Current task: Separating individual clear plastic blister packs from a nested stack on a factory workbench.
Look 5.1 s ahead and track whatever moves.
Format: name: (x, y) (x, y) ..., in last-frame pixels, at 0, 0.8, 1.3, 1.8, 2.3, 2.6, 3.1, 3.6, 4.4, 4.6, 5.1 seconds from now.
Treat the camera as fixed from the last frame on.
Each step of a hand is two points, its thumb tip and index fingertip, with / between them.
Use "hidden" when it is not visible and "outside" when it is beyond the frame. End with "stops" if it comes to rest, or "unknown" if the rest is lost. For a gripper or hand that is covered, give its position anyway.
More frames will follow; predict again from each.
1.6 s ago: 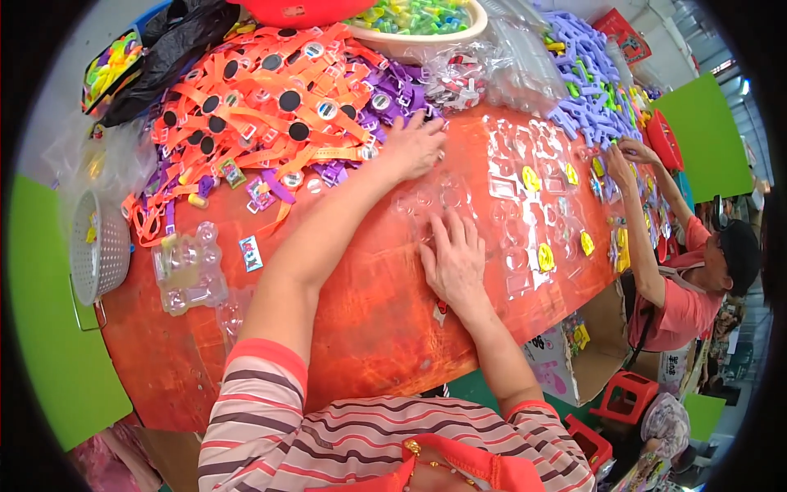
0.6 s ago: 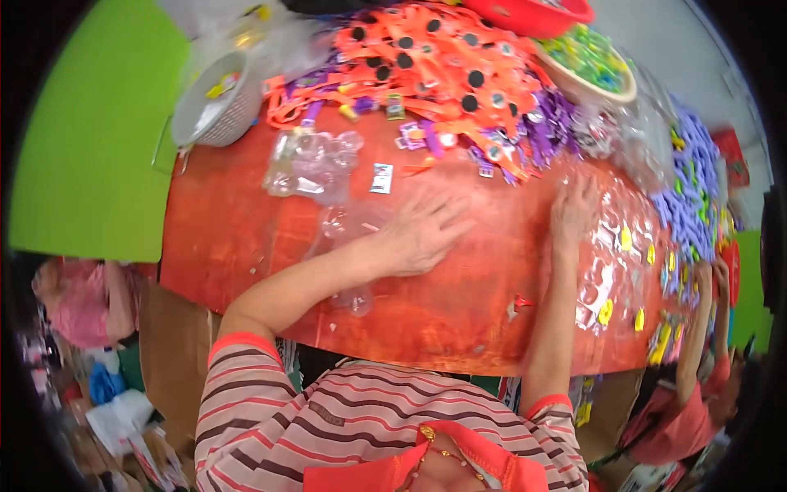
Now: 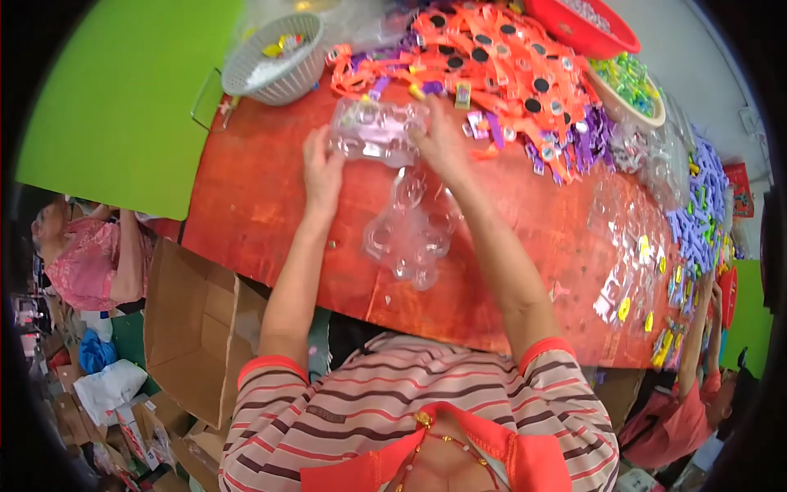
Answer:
clear blister pack: (412, 231) (485, 236) (511, 243) (517, 294) (525, 313) (528, 338) (520, 351) (518, 340) (429, 265) (452, 266) (498, 302)
clear blister pack: hidden hidden hidden hidden hidden hidden hidden hidden (589, 379) (578, 307) (582, 276)
left hand: (341, 152)/(328, 131) (437, 229)/(441, 197) (497, 265)/(489, 207) (494, 273)/(502, 228) (495, 286)/(512, 250) (508, 317)/(527, 270) (513, 301)/(525, 278) (522, 280)/(524, 271) (389, 210)/(399, 207) (409, 209)/(420, 207) (450, 250)/(460, 247)
right hand: (417, 130)/(434, 102) (524, 246)/(527, 238) (524, 254)/(526, 252) (506, 286)/(514, 268) (512, 298)/(517, 285) (509, 310)/(512, 300) (512, 308)/(510, 302) (526, 290)/(521, 288) (650, 345)/(649, 340) (594, 274)/(597, 270) (567, 259)/(578, 248)

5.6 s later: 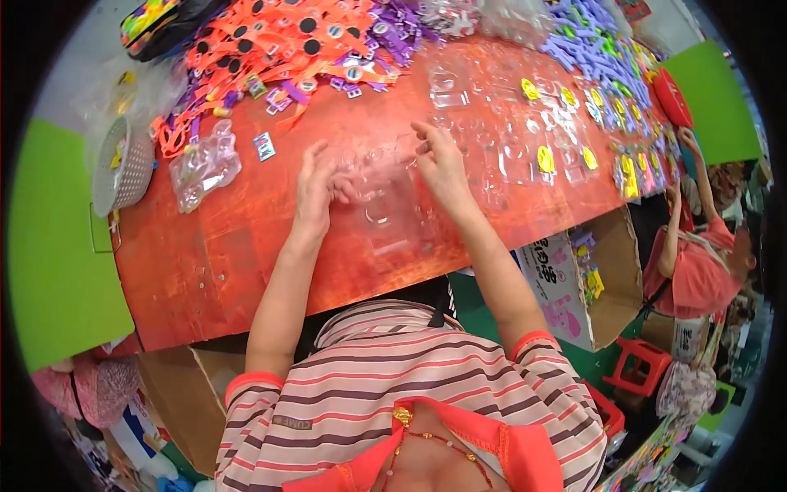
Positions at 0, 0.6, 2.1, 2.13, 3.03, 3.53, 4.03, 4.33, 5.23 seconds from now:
clear blister pack stack: (204, 166) (204, 166) (249, 178) (253, 178) (299, 204) (207, 237) (206, 226) stops
clear blister pack: (384, 191) (380, 117) (385, 132) stops
clear blister pack: (470, 160) (464, 160) (443, 178) (443, 178) (443, 178) (443, 178) (443, 178) (443, 178) hidden
clear blister pack: hidden hidden hidden hidden hidden (285, 214) (206, 253) (273, 255) (276, 285)
left hand: (334, 164)/(336, 150) (393, 150)/(396, 118) (268, 218)/(246, 189) (270, 219)/(248, 189) (274, 223)/(277, 202) (176, 267)/(180, 256) (291, 241)/(286, 206) (256, 271)/(254, 256) (198, 291)/(177, 284)
right hand: (423, 154)/(414, 123) (430, 134)/(434, 113) (261, 207)/(266, 211) (262, 209)/(267, 214) (298, 219)/(295, 229) (387, 146)/(380, 150) (298, 216)/(292, 223) (370, 251)/(365, 246) (267, 242)/(256, 235)

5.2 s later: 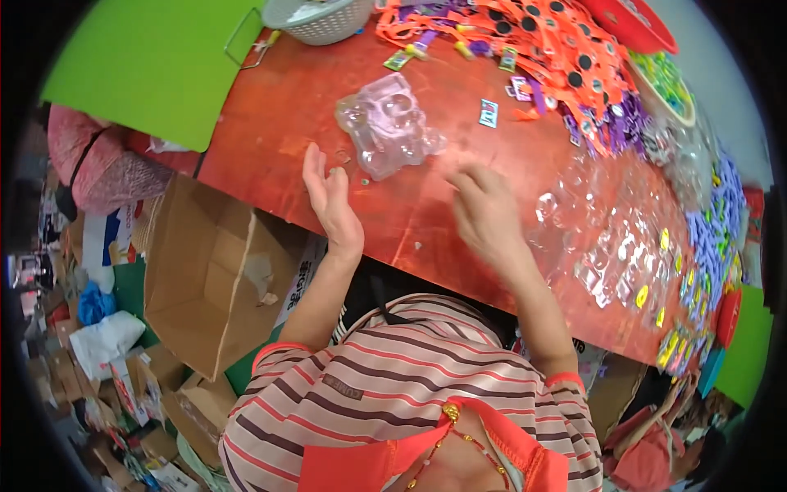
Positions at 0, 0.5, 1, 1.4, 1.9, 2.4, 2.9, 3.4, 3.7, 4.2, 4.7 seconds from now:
clear blister pack stack: (387, 125) (375, 146) (437, 174) (455, 207) (370, 164) (395, 159) (404, 170) (414, 183) (410, 202) (316, 134) (316, 134)
clear blister pack: hidden hidden hidden hidden (490, 96) (452, 133) (452, 133) (452, 133) (452, 133) (452, 133) (435, 127)
clear blister pack: hidden hidden hidden hidden hidden hidden hidden hidden hidden (545, 136) (528, 156)
left hand: (342, 174)/(318, 147) (360, 161)/(367, 145) (431, 183)/(436, 163) (435, 204)/(433, 177) (336, 169)/(335, 147) (394, 193)/(369, 144) (394, 199)/(388, 149) (401, 204)/(401, 152) (390, 201)/(382, 161) (286, 135)/(262, 118) (413, 173)/(426, 144)
right hand: (457, 193)/(453, 179) (377, 159)/(378, 163) (447, 193)/(439, 199) (469, 214)/(460, 216) (527, 156)/(525, 149) (393, 183)/(390, 190) (410, 188)/(405, 194) (422, 200)/(410, 200) (421, 214)/(415, 212) (561, 191)/(559, 183) (567, 165)/(561, 151)

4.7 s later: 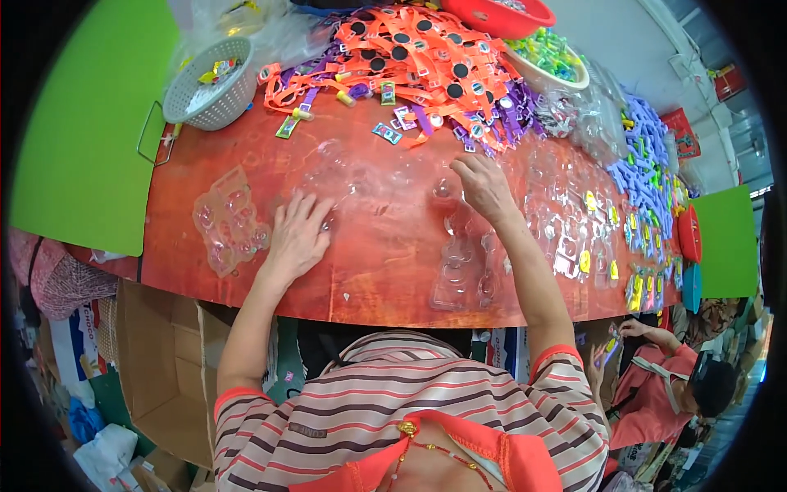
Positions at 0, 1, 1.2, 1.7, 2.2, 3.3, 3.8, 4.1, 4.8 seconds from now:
clear blister pack stack: (231, 221) (231, 221) (231, 221) (231, 221) (223, 220) (323, 150) (344, 158) stops
clear blister pack: (330, 184) (317, 239) (322, 244) (403, 258) (396, 254) (400, 254) (392, 259) (392, 259) hidden
clear blister pack: (428, 178) (398, 168) (399, 161) (407, 176) (408, 171) (412, 162) (412, 162) (412, 162) hidden
left hand: (324, 232)/(327, 202) (317, 268)/(322, 242) (338, 285)/(339, 255) (411, 277)/(410, 247) (259, 240)/(236, 213) (327, 175)/(337, 153) (402, 210)/(409, 171) unknown
right hand: (464, 174)/(454, 164) (433, 163)/(421, 142) (433, 158)/(423, 138) (440, 162)/(431, 143) (415, 192)/(410, 165) (412, 239)/(411, 215) (500, 227)/(523, 203) (504, 223)/(523, 199) (582, 155)/(597, 136)

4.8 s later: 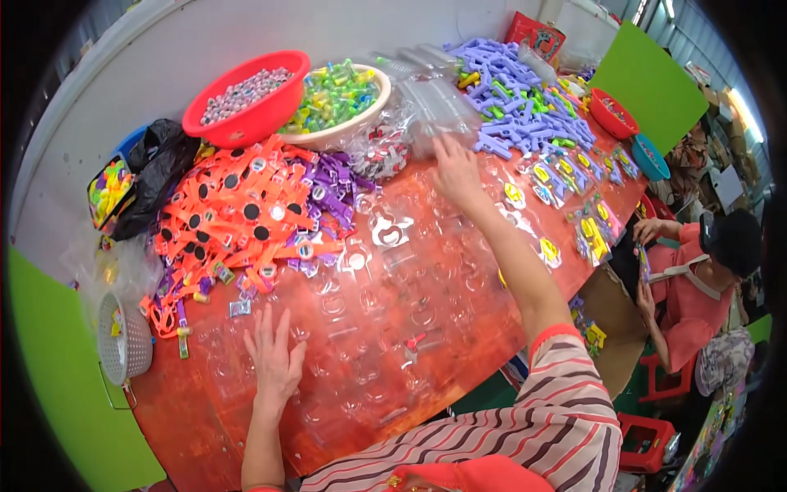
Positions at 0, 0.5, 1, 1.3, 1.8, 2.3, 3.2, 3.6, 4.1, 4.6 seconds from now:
thick stack of clear blister packs: (438, 117) (442, 108) (436, 125) (434, 126) (443, 109) (362, 155) (285, 352) (283, 359) (283, 375) (292, 388)
left hand: (303, 346)/(286, 313) (436, 159)/(449, 133) (412, 123)/(420, 102) (417, 116)/(426, 97) (434, 136)/(440, 88) (302, 167)/(307, 131) (241, 376)/(229, 334) (240, 384)/(231, 342) (240, 398)/(233, 359) (247, 414)/(241, 372)
right hand: (435, 170)/(436, 139) (446, 138)/(437, 111) (451, 147)/(437, 123) (452, 138)/(433, 117) (464, 109)/(455, 85) (464, 159)/(478, 116) (437, 172)/(453, 151) (438, 170)/(455, 150) (468, 209)/(480, 185) (512, 228)/(524, 210)

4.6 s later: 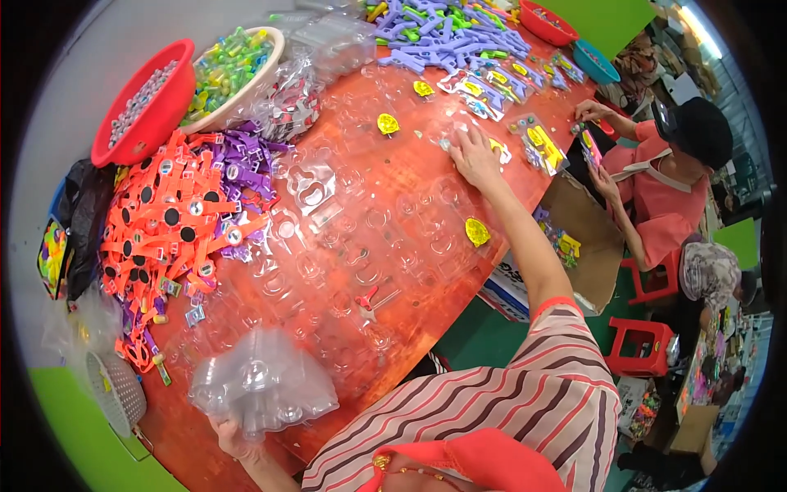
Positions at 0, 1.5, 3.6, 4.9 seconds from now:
thick stack of clear blister packs: (263, 381) (306, 390) (201, 458) (166, 442)
thin stack of clear blister packs: hidden hidden (187, 423) (228, 470)
blister pack with yellow toy: (482, 145) (464, 141) hidden hidden
left hand: (231, 422)/(213, 382) (274, 444)/(246, 408) outside (236, 481)/(222, 464)
right hand: (449, 150)/(459, 128) (320, 181)/(311, 164) (164, 386)/(159, 388) (261, 482)/(263, 478)

